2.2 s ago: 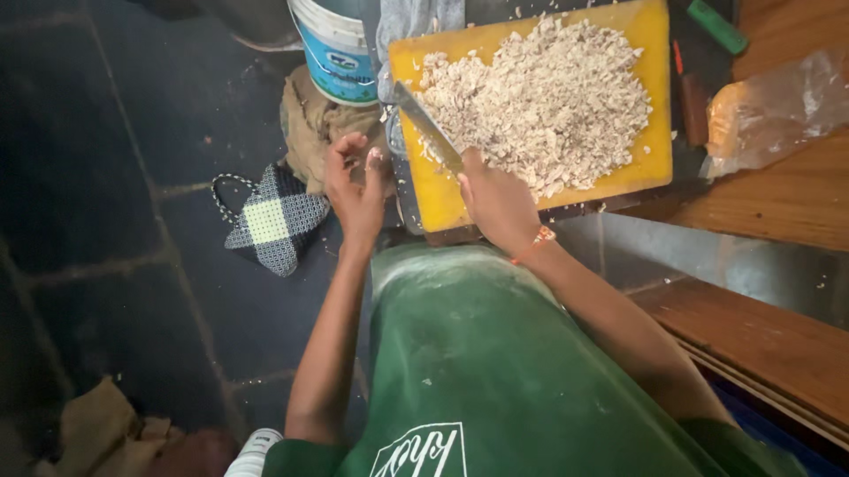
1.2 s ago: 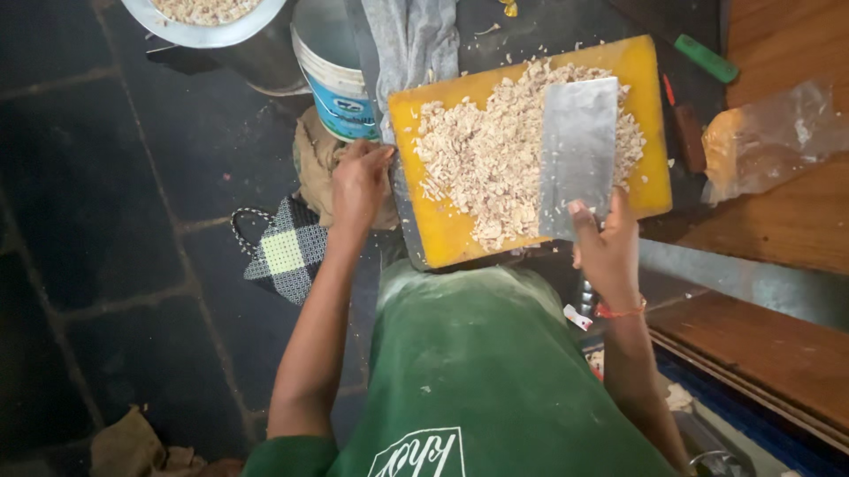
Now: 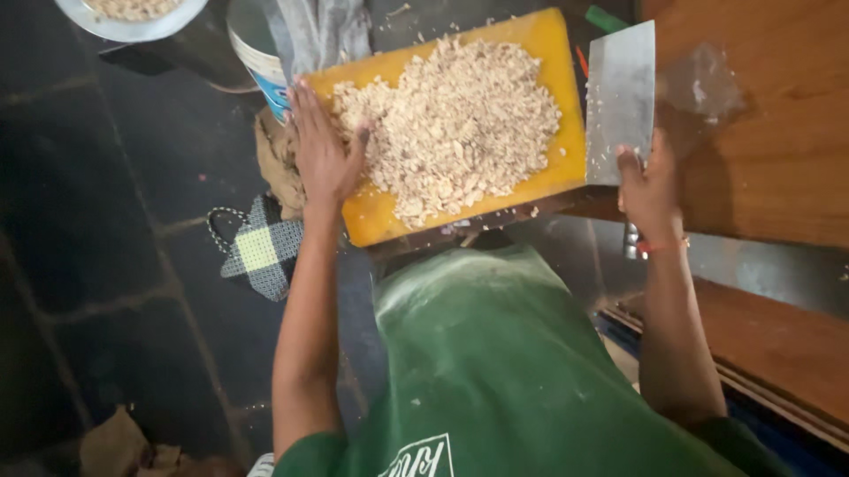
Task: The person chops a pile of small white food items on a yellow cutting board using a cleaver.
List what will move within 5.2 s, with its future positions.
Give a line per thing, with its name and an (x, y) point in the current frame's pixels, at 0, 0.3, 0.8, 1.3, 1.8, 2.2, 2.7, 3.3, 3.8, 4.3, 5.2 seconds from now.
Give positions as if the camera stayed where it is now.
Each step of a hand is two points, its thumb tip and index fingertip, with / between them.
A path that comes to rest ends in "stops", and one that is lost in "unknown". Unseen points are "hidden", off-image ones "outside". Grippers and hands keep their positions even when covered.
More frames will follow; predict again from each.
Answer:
steel cleaver: (621, 106) (589, 108) (490, 61) (428, 136) (476, 120) (493, 114) (505, 73) (575, 100) (548, 102) (496, 123) (535, 90)
pile of chopped white food: (454, 130) (462, 139) (474, 175) (451, 188) (452, 169) (457, 163) (462, 156) (452, 151) (458, 152) (460, 150) (444, 144)
left hand: (366, 126)/(302, 88) (375, 127)/(350, 88) (443, 131)/(431, 95) (419, 188)/(409, 167) (379, 112)/(354, 72) (416, 121)/(417, 82) (418, 126)/(405, 73) (383, 145)/(346, 102) (377, 141)/(342, 109) (401, 137)/(363, 107) (385, 165)/(343, 139)
right hand: (620, 148)/(627, 137) (596, 146)/(601, 125) (535, 92)/(520, 70) (484, 180)/(459, 149) (551, 165)/(521, 142) (533, 173)/(520, 142) (549, 128)/(533, 96) (608, 169)/(593, 133) (577, 174)/(569, 137) (531, 184)/(522, 152) (558, 154)/(551, 118)

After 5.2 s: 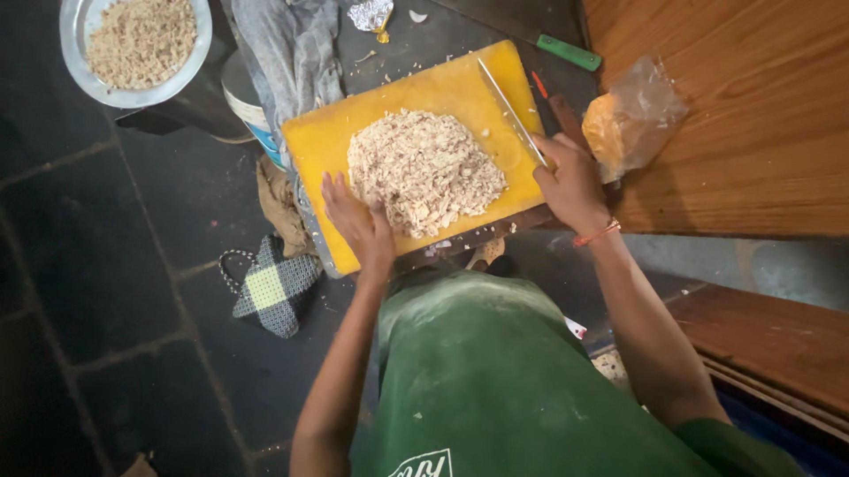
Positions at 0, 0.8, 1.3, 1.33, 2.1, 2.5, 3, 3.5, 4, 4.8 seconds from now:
steel cleaver: (511, 111) (465, 153) (480, 140) (481, 139) (437, 138) (441, 134) (459, 222) (444, 227) (430, 220) (442, 228)
pile of chopped white food: (422, 170) (420, 182) (416, 183) (417, 183) (428, 189) (427, 183) (432, 182) (430, 176) (434, 175) (437, 186)
left hand: (377, 193)/(337, 172) (352, 150)/(367, 136) (425, 181)/(409, 141) (418, 179)/(403, 140) (394, 162)/(398, 127) (385, 142)/(394, 105) (393, 148)/(409, 112) (387, 135)/(409, 123) (412, 168)/(430, 146) (423, 137)/(432, 112)
right hand: (540, 168)/(528, 135) (511, 195)/(493, 162) (519, 186)/(504, 159) (519, 186)/(504, 159) (480, 179)/(471, 162) (490, 167)/(478, 147) (512, 235)/(507, 224) (493, 222)/(488, 211) (478, 207)/(471, 206) (494, 215)/(487, 211)

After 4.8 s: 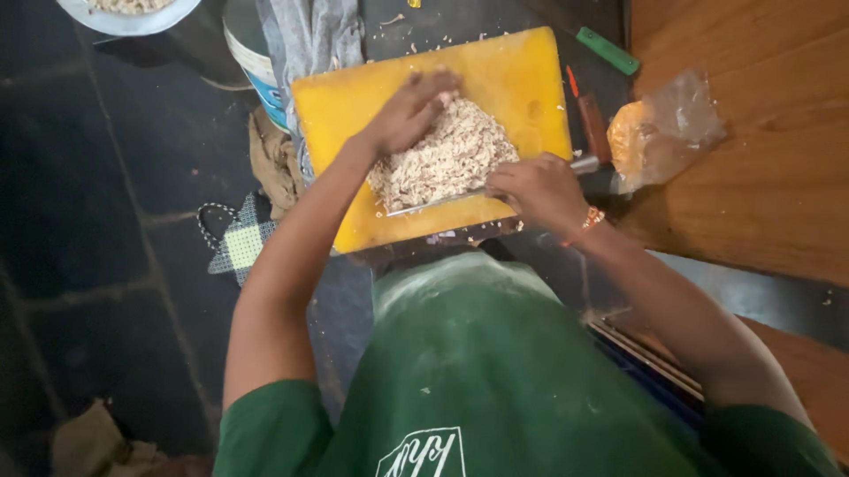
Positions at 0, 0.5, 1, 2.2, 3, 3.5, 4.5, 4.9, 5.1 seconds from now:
steel cleaver: (444, 200) (433, 182) (457, 211) (423, 198) (484, 207) (481, 186) (514, 94) (535, 75) (510, 81)
pile of chopped white food: (447, 156) (446, 146) (457, 151) (453, 142) (456, 138) (450, 129) (454, 125) (441, 135) (439, 137)
left hand: (443, 101)/(457, 79) (460, 148)/(481, 108) (478, 102)/(488, 76) (397, 126)/(410, 108) (387, 136)/(375, 98) (378, 126)/(376, 94) (400, 123)/(386, 90) (499, 160)/(486, 100) (505, 146)/(492, 100)
right hand: (500, 197)/(494, 192) (480, 181)/(487, 179) (516, 205)/(510, 202) (465, 195)/(470, 186) (526, 205)/(534, 191) (521, 179)/(527, 163) (527, 161)/(534, 148) (558, 136)/(570, 110) (527, 138)/(540, 116)

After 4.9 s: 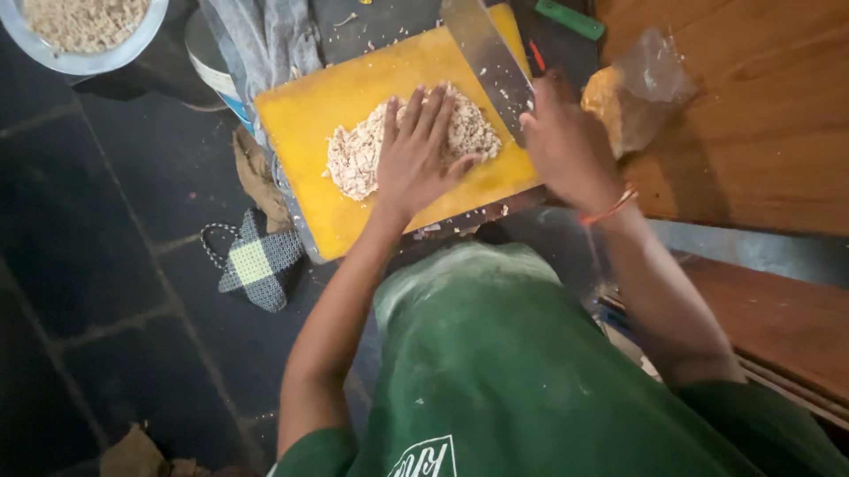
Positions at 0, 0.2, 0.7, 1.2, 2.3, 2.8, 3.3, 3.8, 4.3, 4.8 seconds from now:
steel cleaver: (488, 64) (467, 73) (473, 54) (471, 68) (473, 80) (454, 45) (421, 89) (428, 78) (434, 65) (432, 73)
left hand: (472, 155)/(446, 97) (477, 138)/(454, 94) (465, 143)/(447, 102) (454, 133)/(446, 115) (455, 140)/(449, 121) (451, 155)/(450, 130) (448, 155)/(449, 138) (448, 157)/(450, 138) (440, 160)/(443, 146) (441, 159)/(441, 147)
right hand: (525, 121)/(532, 93) (496, 127)/(505, 102) (509, 128)/(512, 93) (498, 121)/(509, 96) (505, 124)/(513, 100) (498, 122)/(504, 96) (467, 129)/(476, 111) (465, 124)/(464, 101) (482, 121)/(488, 98) (475, 128)/(484, 111)

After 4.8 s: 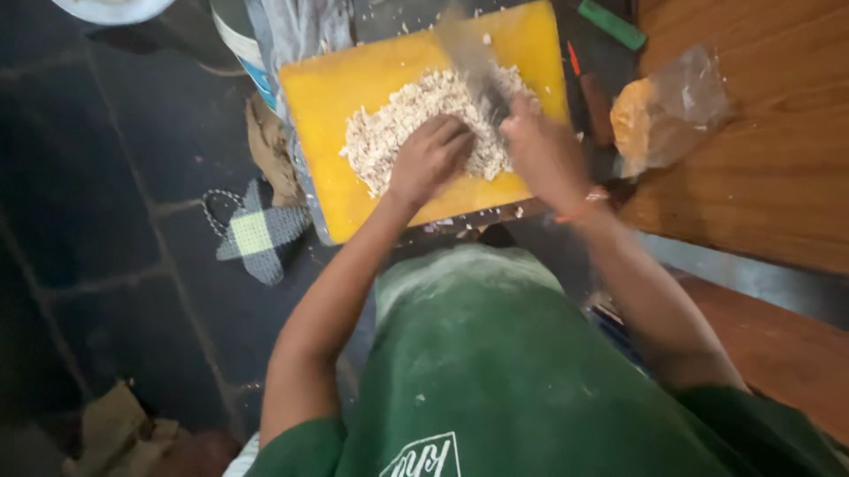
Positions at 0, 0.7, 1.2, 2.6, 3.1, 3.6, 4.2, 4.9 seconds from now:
steel cleaver: (472, 64) (485, 59) (449, 71) (448, 78) (444, 68) (416, 108) (441, 82) (410, 103)
pile of chopped white food: (431, 127) (437, 128) (437, 125) (438, 134) (451, 129) (463, 126) (451, 116) (456, 130)
left hand: (468, 153)/(470, 141) (464, 154)/(462, 143) (464, 147)/(461, 143) (448, 163)/(445, 154) (441, 175)/(436, 167) (441, 178)/(438, 170) (429, 177)/(423, 167) (433, 176)/(431, 166)
right hand: (508, 126)/(520, 109) (521, 136)/(529, 120) (481, 129)/(489, 109) (497, 130)/(506, 115) (488, 149)/(501, 133) (452, 152)/(464, 141) (479, 148)/(489, 130) (464, 139)/(470, 122)

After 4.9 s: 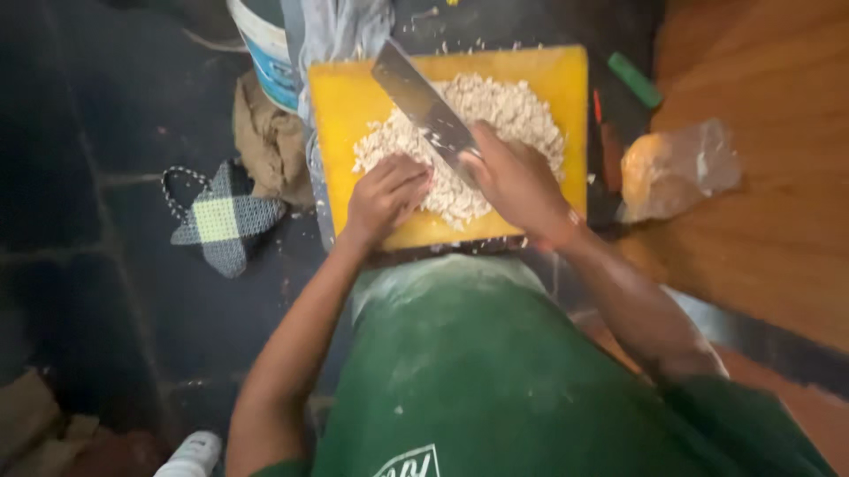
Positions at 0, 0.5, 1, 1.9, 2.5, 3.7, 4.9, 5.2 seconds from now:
steel cleaver: (424, 106) (451, 87) (405, 121) (404, 109) (388, 120) (394, 127) (386, 131) (393, 122)
left hand: (432, 184)/(432, 174) (422, 186)/(416, 178) (425, 191)/(422, 183) (419, 196)/(415, 183) (407, 197)/(411, 182) (402, 202)/(406, 190) (394, 190)/(390, 164) (385, 185)/(381, 171)
right hand: (472, 155)/(480, 139) (490, 167)/(497, 151) (445, 166)/(450, 162) (444, 161)/(454, 146) (431, 176)/(436, 170) (431, 188)/(443, 172) (419, 182)/(431, 168) (432, 189)/(443, 173)

